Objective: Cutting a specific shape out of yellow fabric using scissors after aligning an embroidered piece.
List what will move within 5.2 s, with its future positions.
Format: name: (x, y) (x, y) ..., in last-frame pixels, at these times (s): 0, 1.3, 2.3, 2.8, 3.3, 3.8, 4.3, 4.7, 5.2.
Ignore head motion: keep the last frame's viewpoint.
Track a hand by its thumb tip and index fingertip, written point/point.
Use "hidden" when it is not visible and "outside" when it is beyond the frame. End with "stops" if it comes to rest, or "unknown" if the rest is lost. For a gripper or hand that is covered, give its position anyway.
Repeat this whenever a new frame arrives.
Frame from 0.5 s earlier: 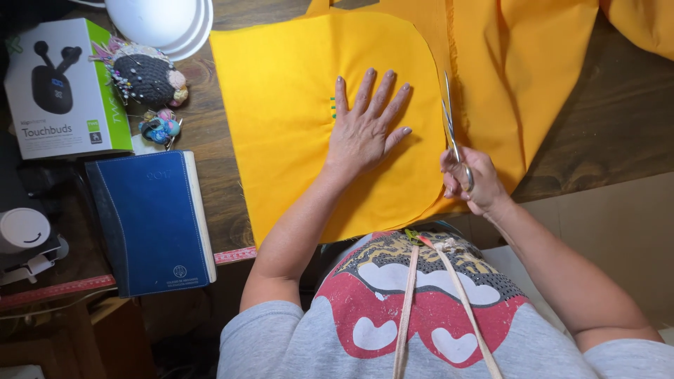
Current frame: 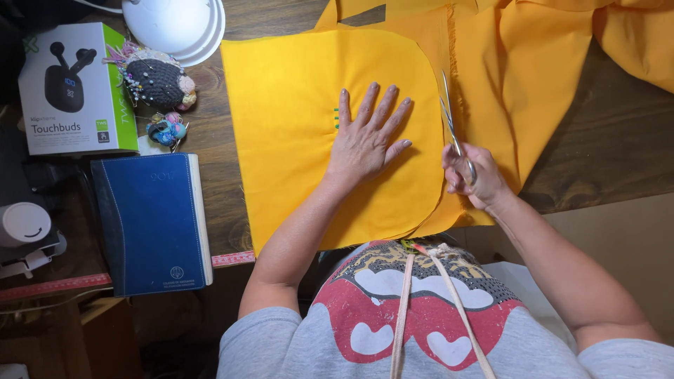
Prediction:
metal scissors: (454, 139) (454, 98) (457, 62) (461, 48) (447, 31) (435, 22) (425, 17) (429, 14) (423, 8)
left hand: (413, 142)/(410, 101) (408, 97)/(399, 58) (411, 95)/(399, 50) (414, 91)/(395, 46) (411, 85)/(359, 44) (412, 88)/(358, 44) stops
right hand: (441, 147)/(442, 160) (446, 110)/(451, 120) (461, 78)/(468, 89) (467, 68)/(477, 71) (458, 53)/(475, 48) (448, 41)/(462, 35) (446, 28)/(457, 30) (446, 29)/(457, 26) (443, 27)/(452, 21)

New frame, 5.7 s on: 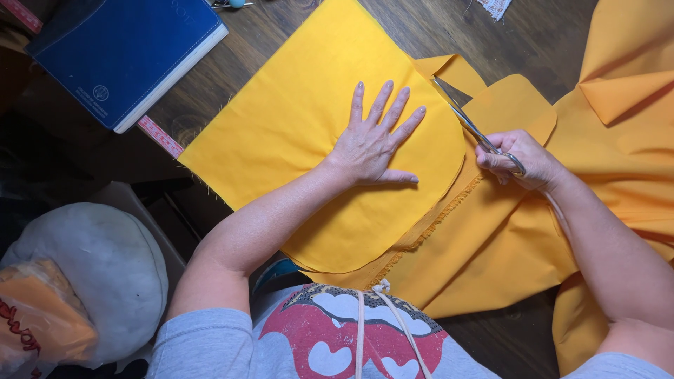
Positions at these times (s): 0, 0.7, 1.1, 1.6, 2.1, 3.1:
metal scissors: (482, 137) (469, 126) (468, 122) (459, 113) (445, 99) (450, 97)
yellow fabric piece embroidered SARAH: (327, 138) (327, 138) (327, 138) (327, 138) (327, 138) (333, 151)
left hand: (419, 186)/(424, 110) (418, 184)/(429, 109) (418, 184)/(429, 109) (419, 184)/(429, 109) (420, 184)/(428, 109) (313, 88)/(323, 96)
right hand: (476, 160)/(486, 164) (460, 151)/(467, 154) (458, 149)/(467, 152) (447, 141)/(459, 142) (435, 124)/(450, 132) (441, 119)/(453, 127)

